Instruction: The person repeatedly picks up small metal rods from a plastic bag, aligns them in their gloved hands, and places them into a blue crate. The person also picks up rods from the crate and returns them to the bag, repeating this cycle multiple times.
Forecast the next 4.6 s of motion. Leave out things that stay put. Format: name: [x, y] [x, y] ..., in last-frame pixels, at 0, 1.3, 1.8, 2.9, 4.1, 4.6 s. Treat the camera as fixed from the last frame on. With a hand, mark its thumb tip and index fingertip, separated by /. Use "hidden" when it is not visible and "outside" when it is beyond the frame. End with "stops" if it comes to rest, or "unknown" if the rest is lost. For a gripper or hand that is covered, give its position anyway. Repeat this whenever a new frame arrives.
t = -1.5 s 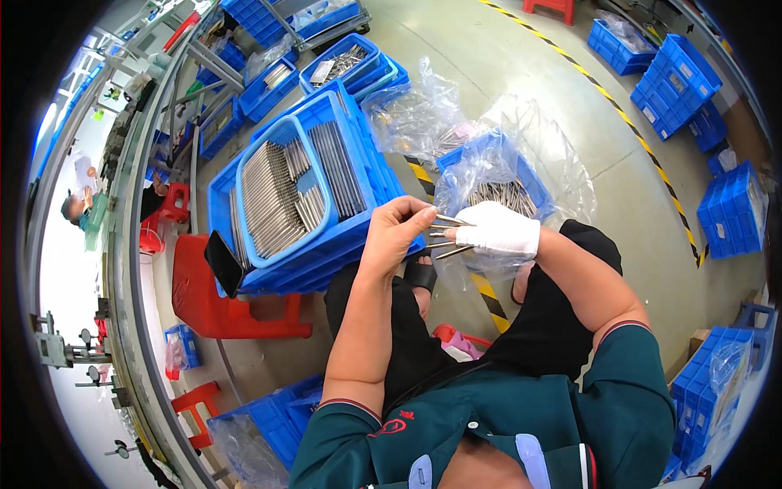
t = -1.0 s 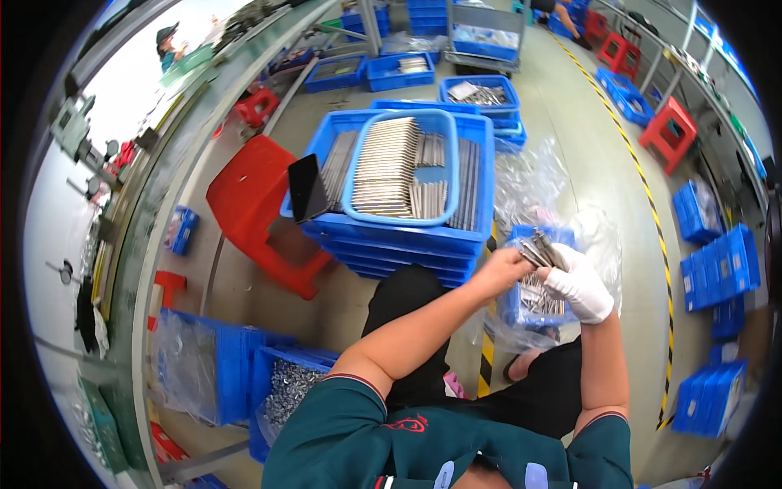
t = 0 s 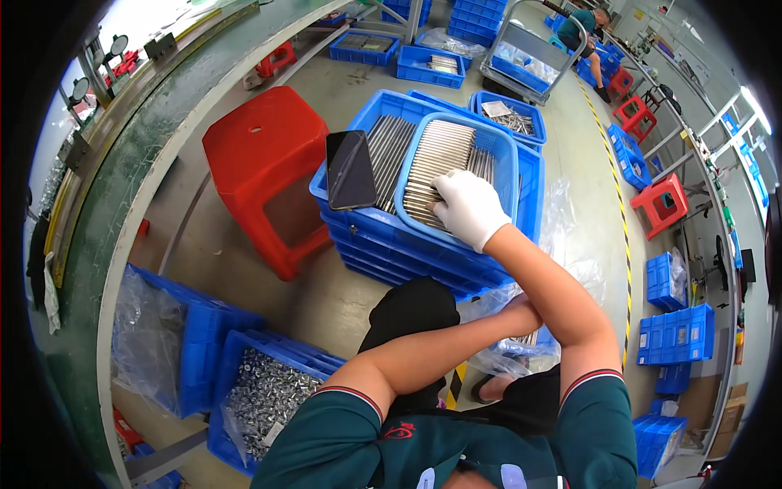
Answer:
left hand: [552, 314]/[554, 300] [555, 314]/[549, 310] [552, 316]/[549, 310] [555, 312]/[548, 315] stops
right hand: [439, 205]/[444, 193] [476, 179]/[473, 178] [477, 212]/[474, 213] [527, 332]/[527, 333] [521, 336]/[524, 340] [515, 335]/[515, 339]

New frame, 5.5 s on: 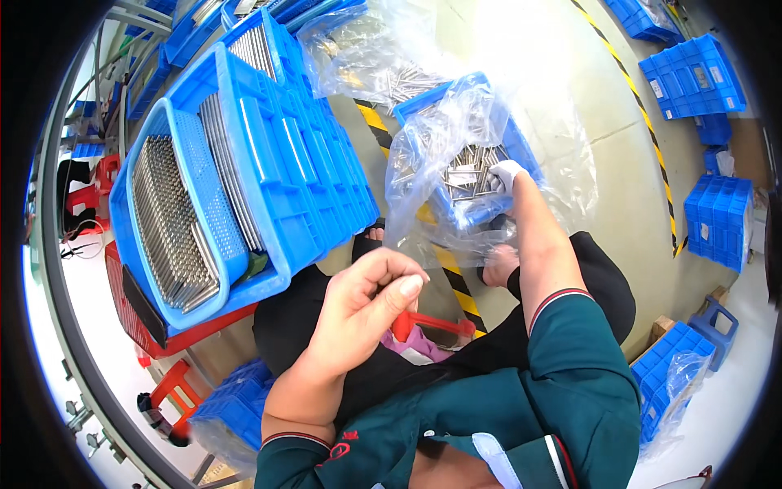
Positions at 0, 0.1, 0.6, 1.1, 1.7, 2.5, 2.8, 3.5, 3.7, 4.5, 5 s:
bundle of metal rods: [495, 182] [499, 181] [506, 225] [427, 247] [419, 237] [424, 229] [431, 234] [440, 238] [433, 248] [426, 255] [424, 257]
left hand: [414, 280]/[419, 281] [414, 275]/[420, 278] [375, 200]/[397, 211] [394, 183]/[422, 193] [353, 195]/[375, 209] [371, 219]/[388, 238] [392, 235]/[399, 247] [375, 234]/[389, 239] [385, 241]/[393, 250] [379, 251]/[390, 257] [385, 254]/[393, 251]
right hand: [487, 171]/[489, 175] [490, 173]/[492, 176] [492, 228]/[493, 225] [438, 285]/[455, 255] [428, 254]/[436, 261] [431, 250]/[447, 240] [437, 256]/[449, 240] [441, 265]/[453, 251] [435, 273]/[448, 260] [430, 280]/[442, 265] [428, 278]/[441, 273]

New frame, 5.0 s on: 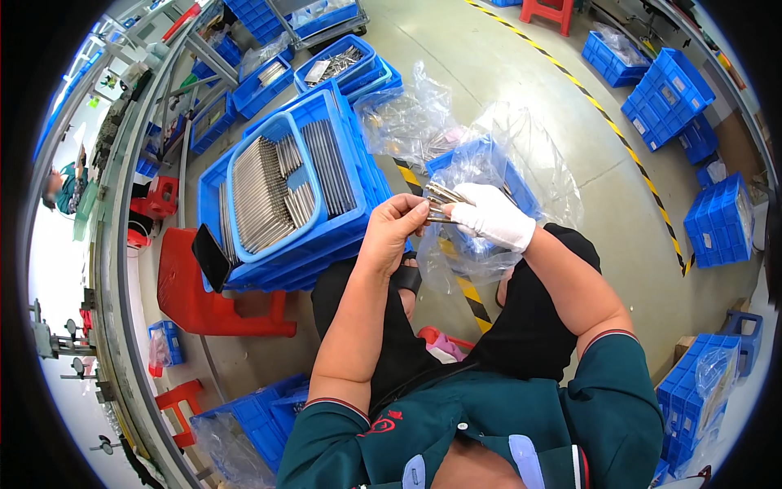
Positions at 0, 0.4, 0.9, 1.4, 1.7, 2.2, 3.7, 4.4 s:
bundle of metal rods: [445, 204] [441, 208] [442, 210] [441, 209] [439, 212] [438, 219] [436, 213] [441, 225]
right hand: [447, 210]/[456, 218] [444, 213]/[457, 220] [444, 218]/[458, 217] [444, 216]/[457, 217] [443, 216]/[455, 224] [443, 222]/[452, 224] [442, 218]/[452, 220] [443, 225]/[449, 234]

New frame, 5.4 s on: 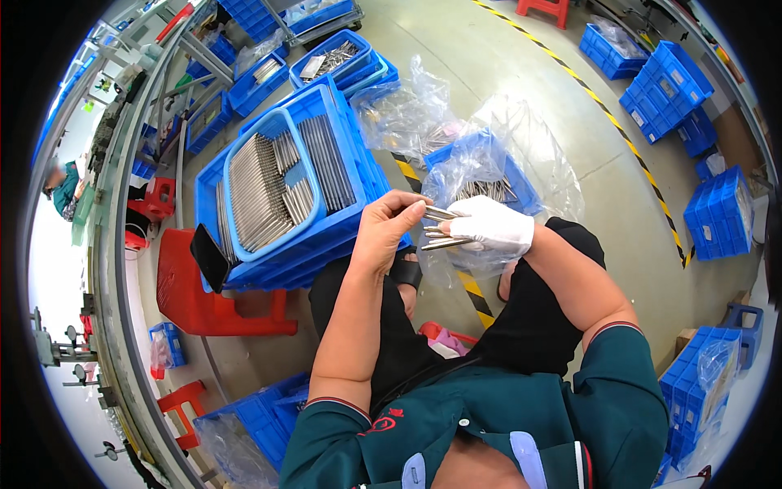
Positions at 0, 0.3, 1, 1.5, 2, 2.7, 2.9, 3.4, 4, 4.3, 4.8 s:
bundle of metal rods: [441, 227] [440, 230] [437, 219] [449, 240] [454, 202] [456, 222] [458, 231] [442, 197] [444, 191] stops
left hand: [421, 205]/[424, 202] [423, 210]/[425, 207] [408, 182]/[420, 186] [445, 183]/[454, 193] [450, 181]/[464, 170] [441, 173]/[432, 177] [449, 182]/[440, 185] [407, 172]/[411, 176] [409, 181]/[419, 190] [410, 184]/[420, 195] [416, 193]/[423, 202]
right hand: [445, 231]/[451, 236] [443, 233]/[453, 238] [440, 225]/[441, 235] [432, 241]/[441, 245] [445, 162]/[446, 167] [448, 206]/[449, 222] [447, 216]/[441, 233] [446, 200]/[447, 219] [451, 199]/[451, 210] [452, 198]/[454, 206] [452, 195]/[460, 201]

